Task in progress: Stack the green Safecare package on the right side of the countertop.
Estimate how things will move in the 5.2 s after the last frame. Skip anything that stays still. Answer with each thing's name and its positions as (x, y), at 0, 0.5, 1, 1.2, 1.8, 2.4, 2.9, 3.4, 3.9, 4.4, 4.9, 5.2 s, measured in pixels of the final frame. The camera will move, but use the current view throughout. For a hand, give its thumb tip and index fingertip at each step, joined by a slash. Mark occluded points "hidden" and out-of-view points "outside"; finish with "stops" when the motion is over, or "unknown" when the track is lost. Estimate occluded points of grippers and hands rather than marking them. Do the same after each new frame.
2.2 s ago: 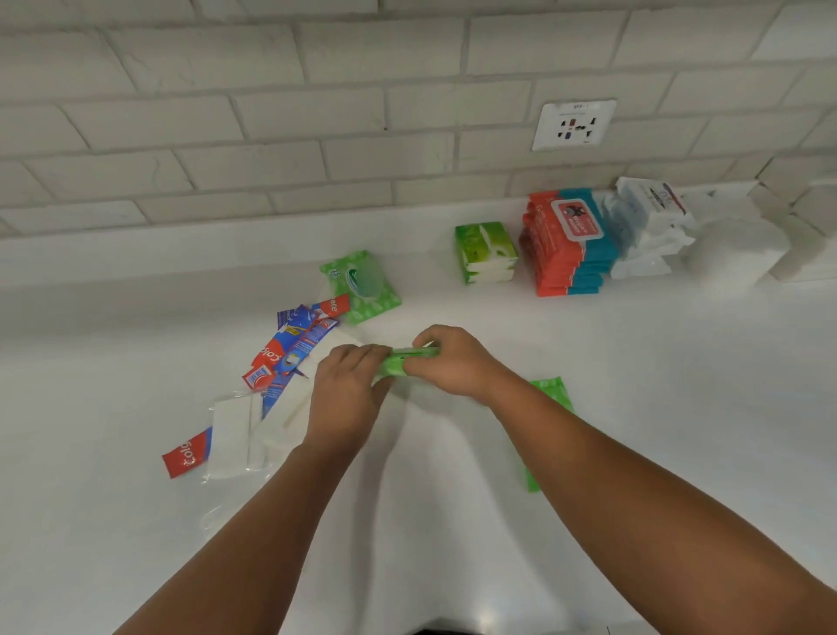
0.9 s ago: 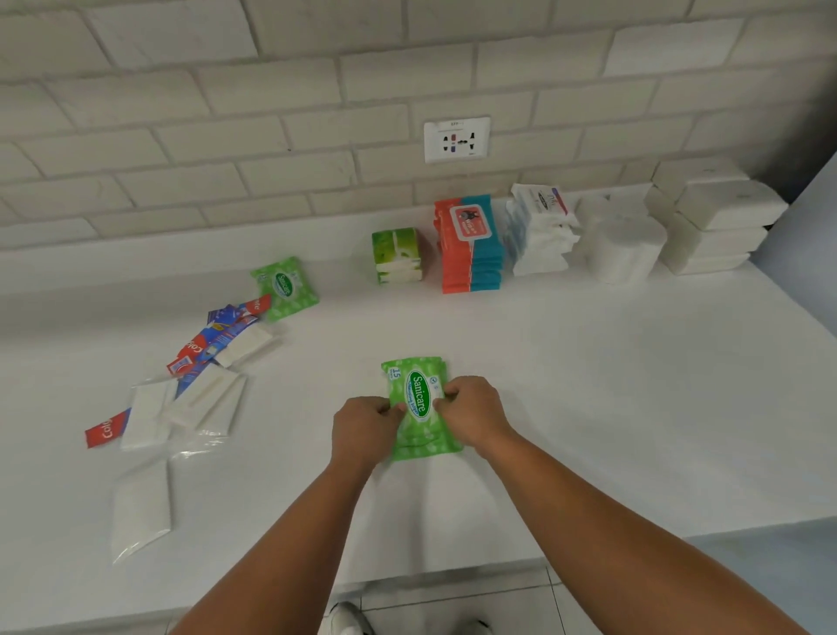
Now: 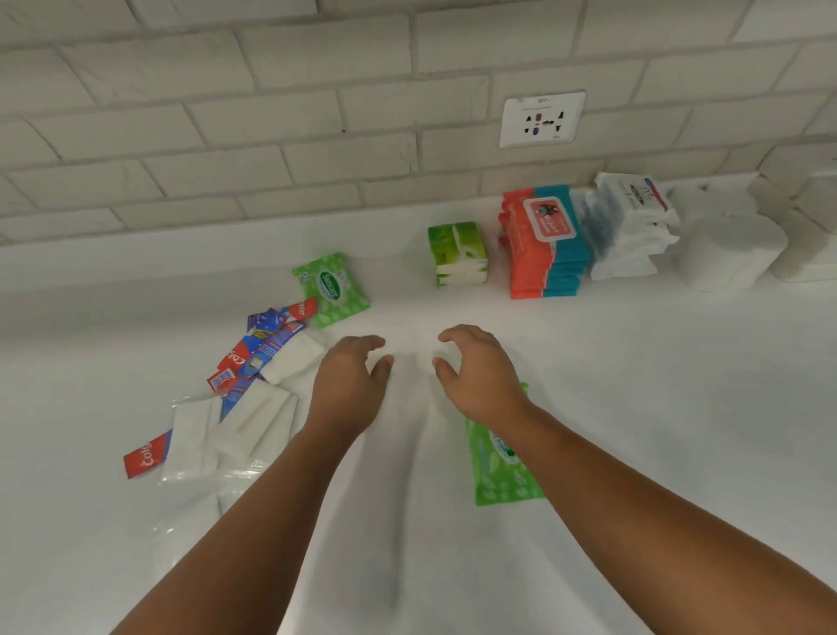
green Sanicare wipes pack: (504, 452) (504, 452) (504, 452) (504, 452) (504, 452) (504, 452) (519, 493) hidden hidden hidden hidden hidden
green Sanicare wipes pack: (331, 289) (331, 288) (339, 292) (339, 277) (421, 328) (497, 412) (498, 424) (492, 424) (439, 394) (396, 321) (390, 275) (389, 266)
left hand: (386, 358)/(382, 342) (311, 299)/(306, 295) (318, 283)/(309, 274) (317, 278)/(319, 269) (398, 332)/(394, 321) (493, 412)/(475, 412) (482, 432)/(484, 418) (500, 455)/(460, 415) (439, 418)/(411, 382) (384, 336)/(374, 308) (380, 287)/(365, 266) (381, 277)/(374, 257)
right hand: (437, 359)/(440, 336) (356, 310)/(364, 299) (342, 298)/(341, 298) (343, 277)/(338, 275) (434, 315)/(438, 306) (520, 401)/(528, 391) (544, 425)/(537, 418) (539, 445)/(519, 408) (472, 411)/(461, 376) (416, 332)/(411, 307) (405, 284)/(399, 267) (404, 274)/(398, 256)

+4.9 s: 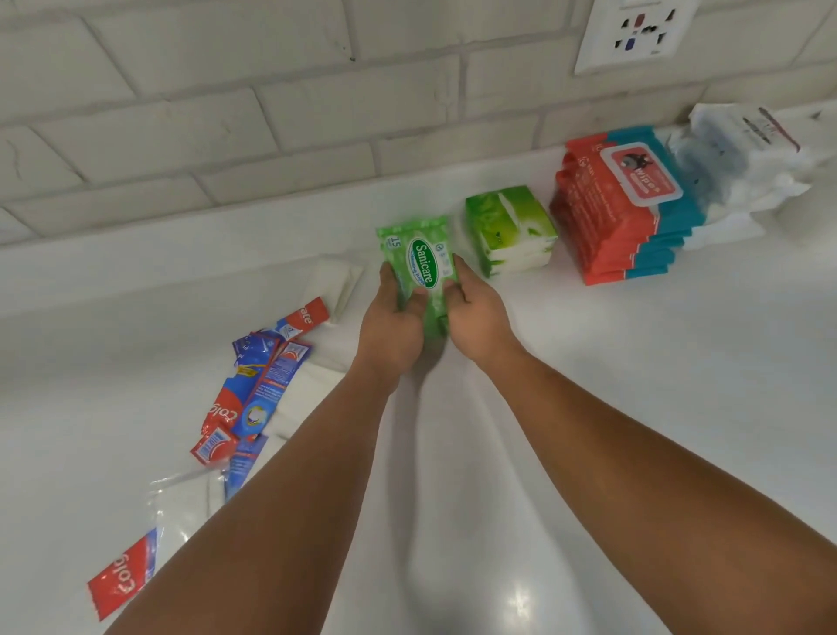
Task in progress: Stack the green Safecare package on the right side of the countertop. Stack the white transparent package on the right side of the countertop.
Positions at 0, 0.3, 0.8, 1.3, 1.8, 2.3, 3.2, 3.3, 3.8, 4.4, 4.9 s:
green Sanicare wipes pack: (420, 267) (416, 254) (415, 244) (399, 246) (419, 256) stops
white packet in clear plastic: (333, 287) (333, 287) (333, 287) (337, 288) (335, 321) (369, 391) (458, 505) (461, 510) (474, 526) (547, 527) (489, 536)
white packet in clear plastic: (306, 395) (306, 395) (306, 395) (306, 395) (306, 395) (306, 395) (306, 395) (306, 395) (306, 395) (306, 395) (325, 496)
left hand: (417, 287)/(390, 259) (416, 273)/(400, 245) (414, 261)/(406, 243) (316, 293)/(318, 273) (309, 352)/(321, 320) (352, 429)/(352, 391) (437, 563)/(438, 529) (451, 552)/(449, 529) (475, 569)/(431, 531) (467, 556)/(464, 541) (347, 505)/(269, 472)
right hand: (451, 281)/(437, 257) (447, 267)/(434, 242) (441, 261)/(427, 241) (404, 267)/(400, 229) (348, 356)/(323, 310) (388, 429)/(360, 385) (502, 540)/(470, 500) (510, 529)/(481, 514) (535, 522)/(523, 467) (573, 525)/(579, 521) (502, 524)/(525, 515)

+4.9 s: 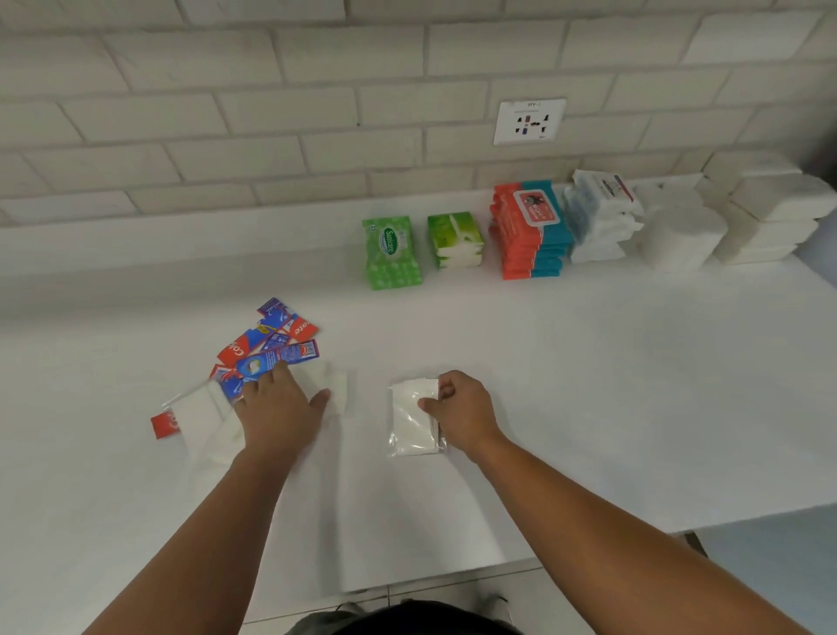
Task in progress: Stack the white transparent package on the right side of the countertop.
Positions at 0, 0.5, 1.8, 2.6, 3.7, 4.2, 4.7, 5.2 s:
white packet in clear plastic: (311, 384) (313, 388) (413, 412) (385, 425) (385, 425) (385, 425) hidden hidden
white packet in clear plastic: (337, 390) (337, 390) (337, 390) (325, 402) (326, 344) (401, 394) (411, 417) (400, 413)
left hand: (325, 388)/(277, 366) (308, 378)/(292, 356) (396, 423)/(384, 422) (303, 423)/(322, 383) (312, 353)/(325, 367) (369, 392)/(376, 399) (383, 408)/(386, 426) (266, 426)/(262, 418)
right hand: (422, 404)/(435, 395) (410, 394)/(428, 375) (433, 415)/(438, 419) (339, 432)/(346, 386) (350, 347)/(353, 351) (421, 380)/(428, 390) (436, 406)/(435, 394) (328, 420)/(329, 399)

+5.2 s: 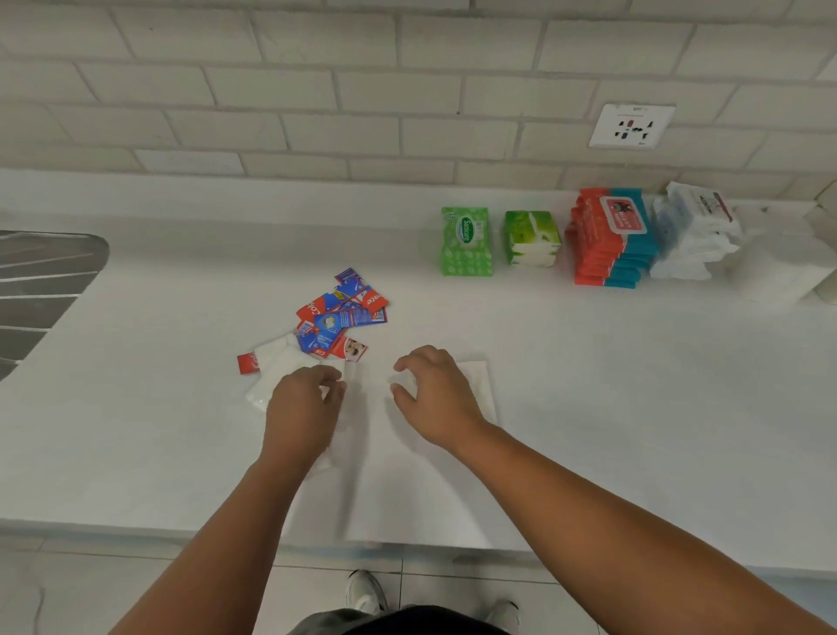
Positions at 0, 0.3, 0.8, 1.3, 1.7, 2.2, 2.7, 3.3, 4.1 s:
white packet in clear plastic: (272, 382) (272, 382) (282, 371) (347, 358) (442, 358) (468, 390) (465, 392) (465, 400) (465, 400)
white packet in clear plastic: (323, 394) (323, 394) (323, 394) (323, 394) (323, 394) (323, 394) (323, 394) (326, 390) (330, 355)
left hand: (338, 380)/(334, 373) (286, 396)/(264, 376) (280, 384)/(275, 370) (340, 343)/(325, 327) (419, 366)/(419, 366) (442, 387)/(442, 394) (439, 387)/(434, 389) (327, 394)/(321, 360) (313, 331)/(314, 325)
right hand: (395, 384)/(398, 366) (325, 387)/(326, 372) (290, 370)/(312, 337) (369, 371)/(371, 359) (458, 362)/(466, 372) (487, 384)/(499, 395) (486, 386)/(500, 403) (342, 394)/(361, 370) (334, 372)/(351, 371)

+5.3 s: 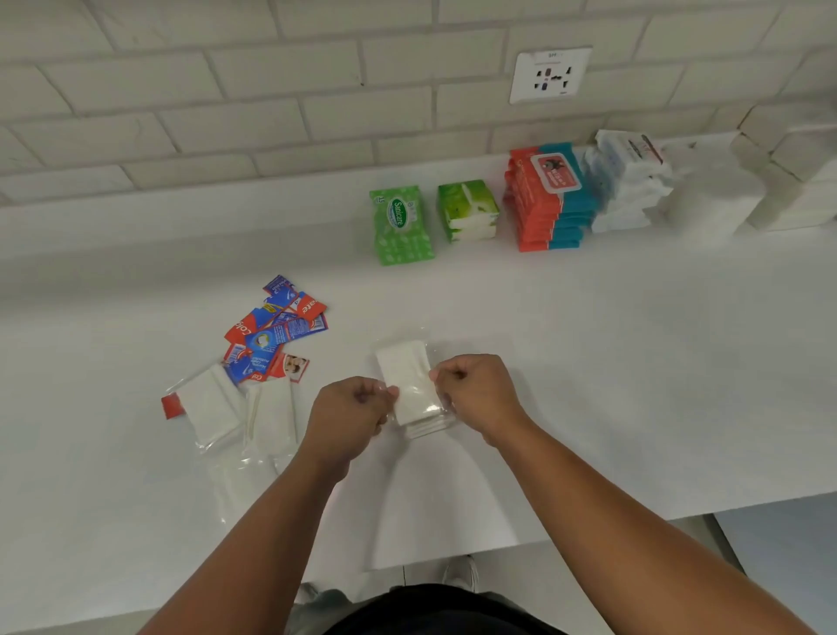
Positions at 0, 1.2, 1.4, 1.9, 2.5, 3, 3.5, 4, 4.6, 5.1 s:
white packet in clear plastic: (409, 381) (409, 397) (409, 400) (409, 400) (409, 400) (409, 400) hidden hidden hidden hidden
white packet in clear plastic: (272, 416) (272, 416) (272, 416) (273, 413) (300, 344) (385, 356) (414, 389) (405, 392) (411, 399) (411, 399)
left hand: (393, 387)/(390, 399) (297, 394)/(293, 376) (266, 408)/(251, 376) (274, 408)/(265, 366) (277, 356)/(283, 342) (367, 371)/(367, 382) (401, 404)/(395, 420) (347, 390)/(343, 393) (240, 480)/(248, 422) (251, 475)/(262, 411)
right hand: (437, 375)/(429, 382) (346, 386)/(352, 370) (288, 412)/(310, 386) (269, 435)/(294, 389) (292, 386)/(298, 384) (405, 355)/(411, 370) (438, 383)/(441, 387) (406, 370)/(419, 349) (243, 476)/(280, 427) (251, 494)/(277, 472)

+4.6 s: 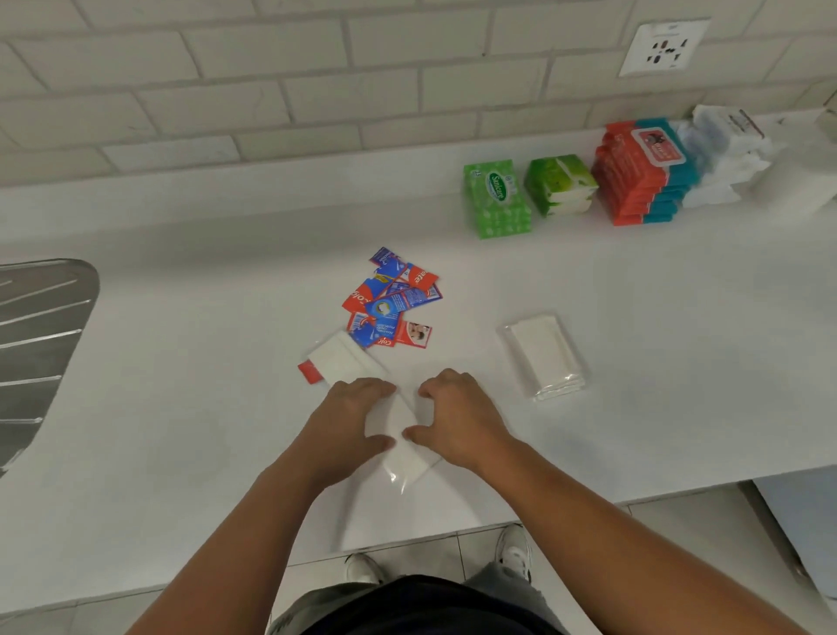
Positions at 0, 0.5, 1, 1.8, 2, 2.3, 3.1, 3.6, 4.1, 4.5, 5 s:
white packet in clear plastic: (403, 441) (400, 435) (419, 398) (568, 333) (566, 343) (562, 350) (550, 353) stops
white packet in clear plastic: (344, 360) (344, 360) (344, 360) (344, 360) (344, 360) (344, 360) (344, 363) (344, 365) (371, 322) (427, 319) (547, 319)
left hand: (394, 437)/(389, 384) (400, 433)/(399, 374) (404, 384)/(412, 367) (532, 327)/(529, 333) (531, 333)/(528, 345) (525, 341)/(524, 356) (383, 344)/(374, 334) (338, 364)/(314, 331) (342, 287)/(351, 287) (422, 287)/(440, 266) (523, 316)/(518, 313)
right hand: (402, 432)/(421, 388) (407, 449)/(426, 430) (432, 391)/(436, 386) (591, 328)/(584, 334) (589, 339)/(582, 349) (583, 342)/(581, 350) (448, 346)/(451, 334) (360, 373)/(374, 342) (388, 306)/(372, 326) (435, 325)/(421, 319) (574, 309)/(575, 328)

